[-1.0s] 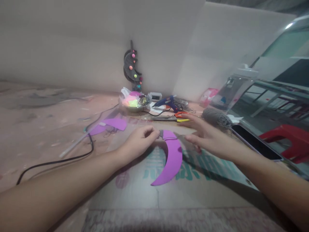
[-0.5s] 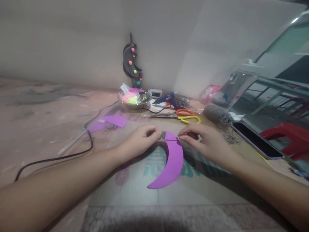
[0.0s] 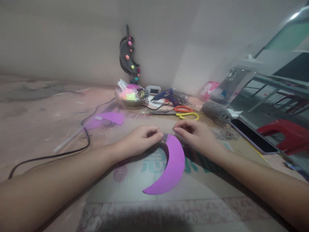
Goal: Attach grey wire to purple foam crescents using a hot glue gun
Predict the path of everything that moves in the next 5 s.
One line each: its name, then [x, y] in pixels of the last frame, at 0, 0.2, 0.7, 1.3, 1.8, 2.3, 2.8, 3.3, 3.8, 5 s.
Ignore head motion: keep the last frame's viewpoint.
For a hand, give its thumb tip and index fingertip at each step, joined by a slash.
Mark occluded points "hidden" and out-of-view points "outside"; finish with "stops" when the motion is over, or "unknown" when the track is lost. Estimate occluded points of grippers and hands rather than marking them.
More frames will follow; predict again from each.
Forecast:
purple foam crescent: [176, 165] [177, 167] [178, 171] [179, 156] [185, 160] [185, 164] [186, 165] [184, 160] stops
grey yarn strand: [170, 133] [170, 134] [170, 136] [182, 128] [169, 131] [168, 135] [168, 136] [178, 130] [174, 130] [174, 131]
left hand: [164, 135]/[157, 144] [165, 136]/[158, 145] [165, 138]/[157, 146] [162, 129]/[158, 139] [165, 135]/[165, 137] [164, 137]/[163, 142] [164, 139]/[163, 143] [162, 135]/[161, 141] stops
right hand: [175, 129]/[174, 132] [174, 129]/[173, 131] [172, 130]/[171, 132] [190, 114]/[189, 116] [175, 132]/[176, 139] [170, 136]/[167, 138] [169, 136]/[169, 141] [190, 114]/[185, 117] [181, 123]/[182, 118] [181, 124]/[179, 121]

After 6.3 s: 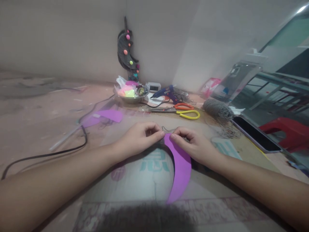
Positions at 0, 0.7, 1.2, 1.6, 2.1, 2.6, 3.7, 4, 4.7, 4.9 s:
purple foam crescent: [182, 168] [184, 162] [184, 161] [184, 162] [183, 162] [184, 162] [184, 167] [184, 168] [184, 155] [184, 156]
left hand: [164, 133]/[161, 140] [155, 117]/[155, 124] [159, 124]/[157, 122] [158, 125]/[158, 124] [155, 124]/[156, 121] [155, 124]/[158, 121] [164, 136]/[162, 144] [165, 137]/[162, 145] [162, 129]/[157, 138] [163, 129]/[159, 138]
right hand: [171, 136]/[175, 144] [173, 133]/[178, 142] [174, 132]/[178, 142] [173, 133]/[177, 142] [173, 133]/[177, 142] [173, 133]/[178, 141] [168, 136]/[169, 139] [170, 133]/[171, 141] [178, 120]/[175, 130] [173, 128]/[172, 134]

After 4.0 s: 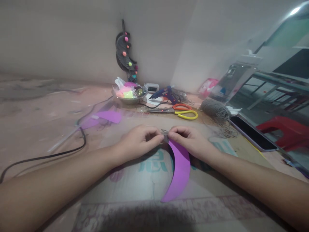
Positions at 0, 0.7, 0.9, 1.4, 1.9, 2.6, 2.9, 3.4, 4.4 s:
purple foam crescent: [182, 168] [182, 155] [182, 156] [183, 166] [183, 164] [182, 164] [182, 166] [183, 166] [185, 133]
grey yarn strand: [166, 135] [163, 129] [163, 129] [165, 134] [165, 134] [165, 133] [166, 134] [166, 134] [172, 113]
left hand: [163, 137]/[160, 145] [160, 130]/[155, 139] [161, 129]/[157, 139] [162, 135]/[160, 144] [162, 134]/[160, 144] [162, 134]/[160, 143] [162, 136]/[160, 144] [162, 137]/[159, 145] [153, 117]/[155, 127]
right hand: [167, 133]/[169, 141] [176, 121]/[172, 131] [170, 128]/[169, 135] [166, 133]/[168, 137] [167, 132]/[169, 137] [167, 134]/[169, 140] [168, 133]/[169, 138] [168, 129]/[168, 137] [179, 123]/[177, 125]

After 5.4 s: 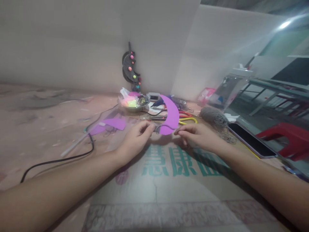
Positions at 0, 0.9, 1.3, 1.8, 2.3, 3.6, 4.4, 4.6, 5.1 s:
purple foam crescent: [173, 115] [179, 119] [178, 120] [171, 114] [167, 114] [167, 117] stops
blue hot glue gun: [160, 103] [160, 103] [161, 100] [193, 90] [188, 134] [187, 137] [188, 136] stops
grey yarn strand: [168, 126] [163, 138] [161, 138] [157, 132] stops
left hand: [154, 126]/[151, 135] [159, 132]/[157, 142] [159, 132]/[157, 142] [156, 126]/[154, 135] [153, 124]/[150, 134] [155, 127]/[151, 135] stops
right hand: [178, 133]/[174, 133] [179, 109]/[178, 106] [162, 106]/[165, 105] [186, 100]/[185, 100] [183, 144]/[183, 143] [182, 143]/[186, 145] stops

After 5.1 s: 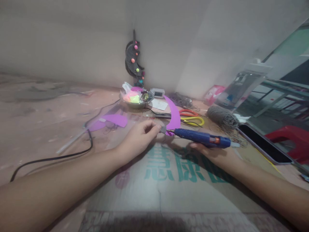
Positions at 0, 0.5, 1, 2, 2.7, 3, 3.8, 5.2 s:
purple foam crescent: [175, 115] [176, 116] [176, 115] [178, 116] [188, 115] [187, 115] [170, 102] [180, 108]
blue hot glue gun: [201, 138] [202, 137] [203, 136] [203, 136] [187, 89] [182, 92] [160, 104] [166, 108]
left hand: [160, 127]/[156, 136] [162, 127]/[157, 137] [162, 128]/[158, 137] [161, 128]/[157, 137] [164, 129]/[161, 138] [164, 128]/[162, 137] [160, 119]/[156, 130] [161, 125]/[159, 134]
right hand: [190, 142]/[194, 145] [190, 142]/[197, 146] [190, 141]/[191, 144] [190, 141]/[191, 143] [181, 96]/[182, 95] unknown

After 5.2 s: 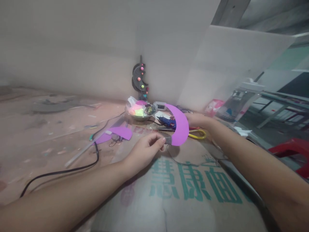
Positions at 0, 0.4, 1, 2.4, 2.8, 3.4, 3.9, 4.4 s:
purple foam crescent: [182, 124] [183, 125] [183, 126] [181, 124] [178, 118] [179, 120] [178, 123] [188, 134]
blue hot glue gun: [168, 122] [166, 112] [167, 109] hidden [166, 114] stops
grey yarn strand: [168, 144] [169, 145] [169, 146] [168, 143] [167, 140] [169, 147] [169, 150] [178, 154]
left hand: [165, 139]/[162, 148] [165, 140]/[163, 149] [166, 141]/[163, 149] [164, 139]/[162, 148] [164, 137]/[162, 146] [163, 138]/[162, 144] [165, 140]/[163, 147] [170, 151]/[167, 159]
right hand: [178, 126]/[172, 120] [172, 123]/[171, 118] [167, 116]/[169, 115] [158, 116]/[153, 112] [173, 153]/[166, 144] [175, 156]/[177, 147] [172, 164]/[171, 169] [185, 151]/[181, 155]

